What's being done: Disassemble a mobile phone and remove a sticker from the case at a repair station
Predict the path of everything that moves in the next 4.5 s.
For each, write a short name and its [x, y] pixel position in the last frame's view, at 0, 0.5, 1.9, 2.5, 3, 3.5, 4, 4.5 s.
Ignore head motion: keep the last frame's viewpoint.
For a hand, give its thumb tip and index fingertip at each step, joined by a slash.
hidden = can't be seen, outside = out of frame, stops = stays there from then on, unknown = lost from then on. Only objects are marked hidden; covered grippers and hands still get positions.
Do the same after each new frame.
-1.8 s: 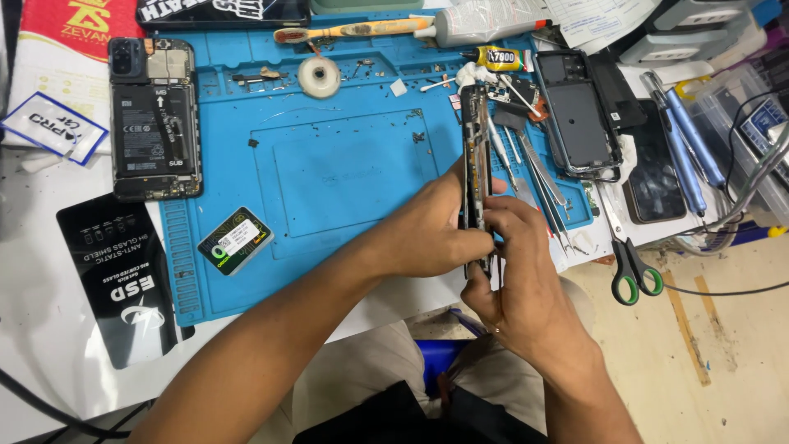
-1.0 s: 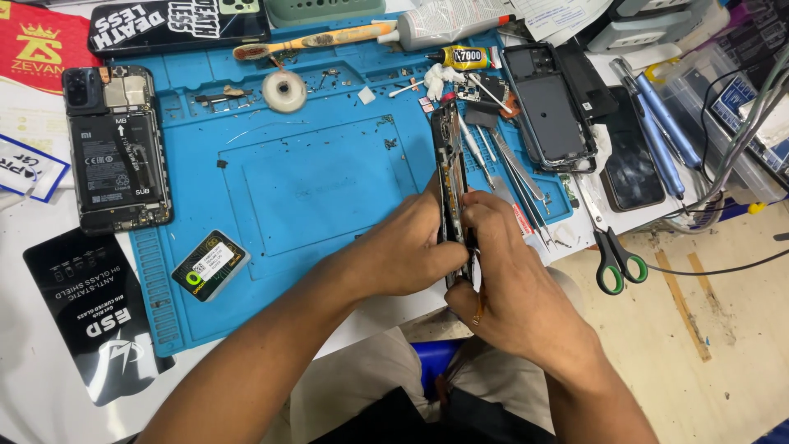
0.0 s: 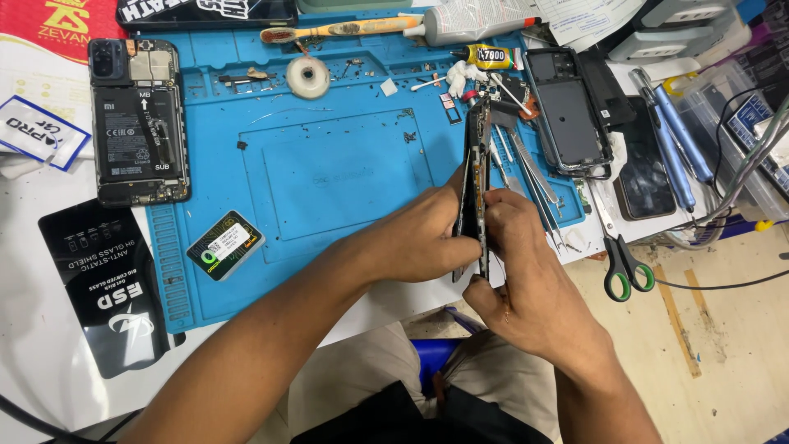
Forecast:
black phone mid-frame: [481, 185] [480, 184] [506, 173] [471, 164] [461, 158] [466, 159] [472, 163] [480, 171]
phone display panel with silver back: [465, 191] [461, 190] [494, 179] [455, 173] [447, 170] [449, 170] [454, 170] [462, 176]
left hand: [466, 246]/[465, 229] [464, 242]/[469, 225] [499, 260]/[516, 158] [471, 239]/[488, 191] [466, 224]/[476, 193] [474, 226]/[481, 196] [471, 230]/[484, 196] [476, 239]/[492, 187]
right hand: [489, 280]/[484, 223] [487, 278]/[481, 224] [501, 263]/[499, 213] [497, 254]/[477, 205] [493, 243]/[471, 199] [499, 247]/[467, 200] [493, 259]/[477, 206] [497, 266]/[485, 209]

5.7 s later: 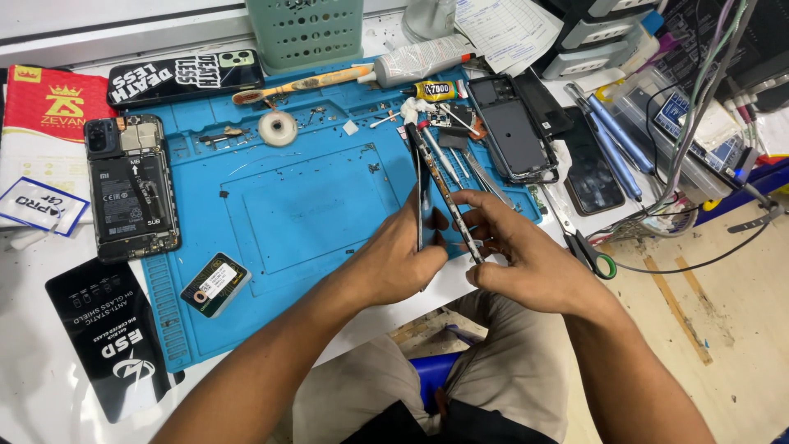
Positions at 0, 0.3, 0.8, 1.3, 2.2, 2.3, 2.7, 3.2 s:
black phone mid-frame: [446, 191] [450, 189] [469, 183] [487, 180] [358, 235] [334, 238] [328, 253] [333, 245]
phone display panel with silver back: [420, 201] [421, 200] [425, 202] [433, 215] [263, 370] [254, 368] [278, 346] [294, 345]
left hand: [436, 250]/[458, 202] [436, 249]/[446, 225] [439, 244]/[445, 229] [446, 254]/[455, 242] [302, 434]/[287, 315] [300, 415]/[281, 314] [316, 372]/[292, 308] [313, 389]/[288, 335]
right hand: [481, 274]/[446, 199] [486, 269]/[450, 198] [507, 250]/[477, 191] [536, 237]/[495, 180] [393, 247]/[375, 238] [369, 262]/[355, 235] [375, 278]/[371, 245] [442, 278]/[436, 260]

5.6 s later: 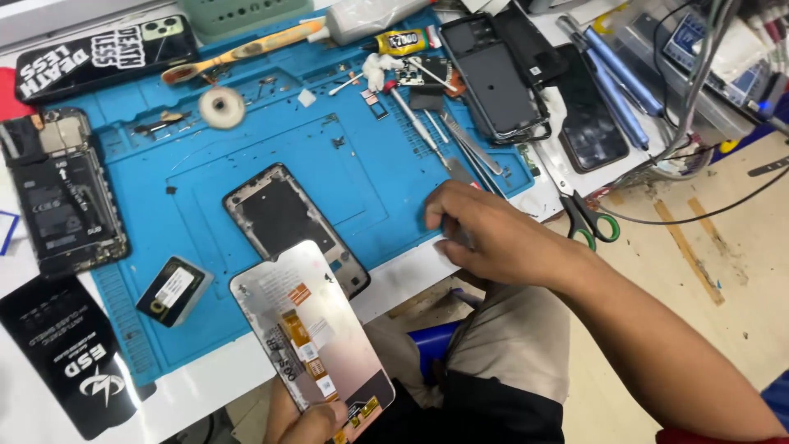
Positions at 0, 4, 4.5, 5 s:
phone display panel with silver back: [312, 343] hidden hidden [432, 364]
right hand: [444, 247]/[434, 229] [438, 262]/[431, 258] [542, 226]/[531, 228] [493, 293]/[473, 290]

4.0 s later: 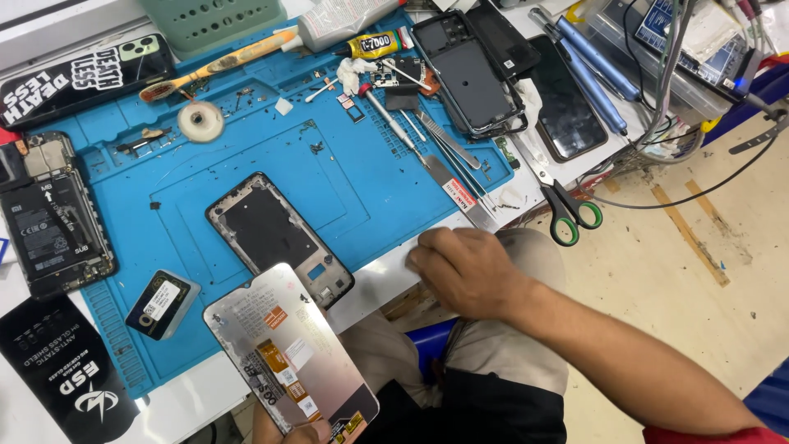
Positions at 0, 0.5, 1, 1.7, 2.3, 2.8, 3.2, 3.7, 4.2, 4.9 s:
phone display panel with silver back: hidden hidden [421, 363] [445, 308] [484, 250] hidden hidden hidden hidden hidden
right hand: [417, 261]/[412, 258] [533, 219]/[522, 222] [484, 289]/[465, 288] [460, 278]/[453, 273] [512, 243]/[510, 227] [510, 274]/[499, 265] [520, 284]/[511, 276] [515, 301]/[503, 291] [471, 340]/[453, 323] [276, 317]/[289, 254]

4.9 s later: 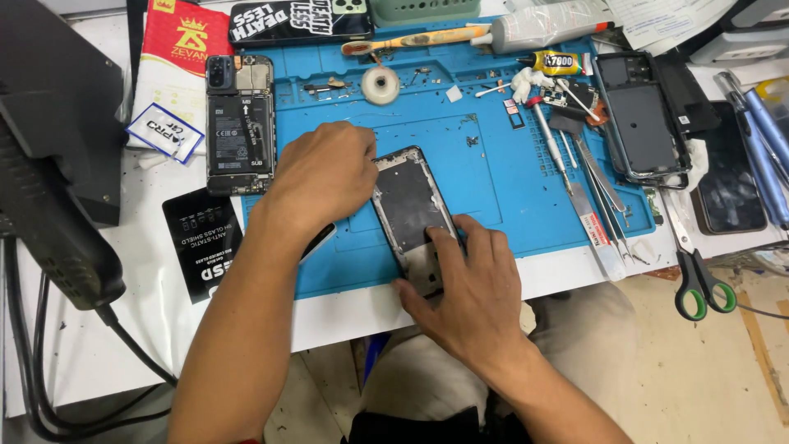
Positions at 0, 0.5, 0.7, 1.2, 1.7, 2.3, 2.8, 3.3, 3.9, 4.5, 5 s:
black phone mid-frame: [414, 222] [457, 177] [436, 186] [442, 176] [434, 185] [444, 177] [465, 218] [461, 227] [464, 233] [473, 251] [463, 258]
long metal tweezers: [602, 205] [602, 205] [602, 205] [602, 205] [602, 205] [602, 205] [598, 194] [598, 184] [666, 280] [573, 320] [590, 269]
left hand: [349, 167]/[353, 181] [453, 162]/[457, 126] [482, 191]/[487, 148] [494, 225]/[493, 136] [485, 246]/[496, 146] [487, 246]/[485, 144] [511, 271]/[501, 174] [505, 278]/[500, 181] [509, 271]/[498, 176] [511, 281]/[508, 195] [521, 294]/[508, 199]
right hand: [400, 283]/[435, 231] [461, 255]/[514, 199] [444, 269]/[513, 196] [479, 268]/[540, 200] [483, 264]/[545, 198] [485, 258]/[540, 206] [614, 214]/[621, 199] [625, 206]/[621, 201] [603, 255]/[641, 254] [544, 280]/[557, 286] [538, 270]/[541, 269]

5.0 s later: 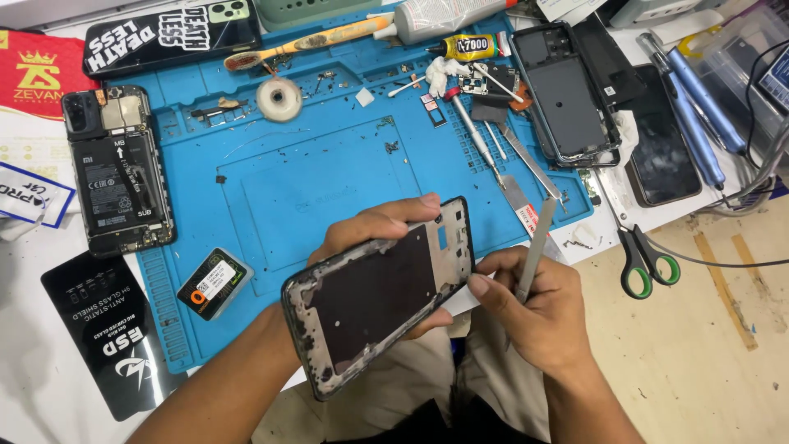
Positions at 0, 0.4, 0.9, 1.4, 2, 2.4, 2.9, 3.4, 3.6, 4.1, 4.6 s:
black phone mid-frame: [378, 292] [391, 303] [371, 282] [363, 275] [368, 272] [373, 299] [378, 272] [394, 275] [396, 280] [402, 286] [406, 272]
long metal tweezers: [531, 265] [514, 256] [527, 296] [583, 309] [578, 346] [574, 379] [619, 296] [520, 325] [517, 325] [519, 325] [498, 330]
left hand: [440, 327]/[402, 232] [444, 333]/[421, 248] [437, 326]/[392, 216] [434, 319]/[386, 208] [433, 311]/[390, 207] [444, 339]/[396, 234] [438, 306]/[393, 211] [440, 300]/[412, 219] [441, 302]/[416, 223] [439, 304]/[420, 229] [443, 297]/[412, 204]
right hand: [474, 279]/[478, 276] [485, 271]/[476, 280] [493, 293]/[490, 311] [560, 311]/[551, 311] [556, 259]/[557, 264] [560, 398]/[552, 409] [590, 291]/[573, 283] [477, 289]/[493, 300] [474, 289]/[493, 302] [474, 289]/[493, 299] [469, 286]/[480, 296]

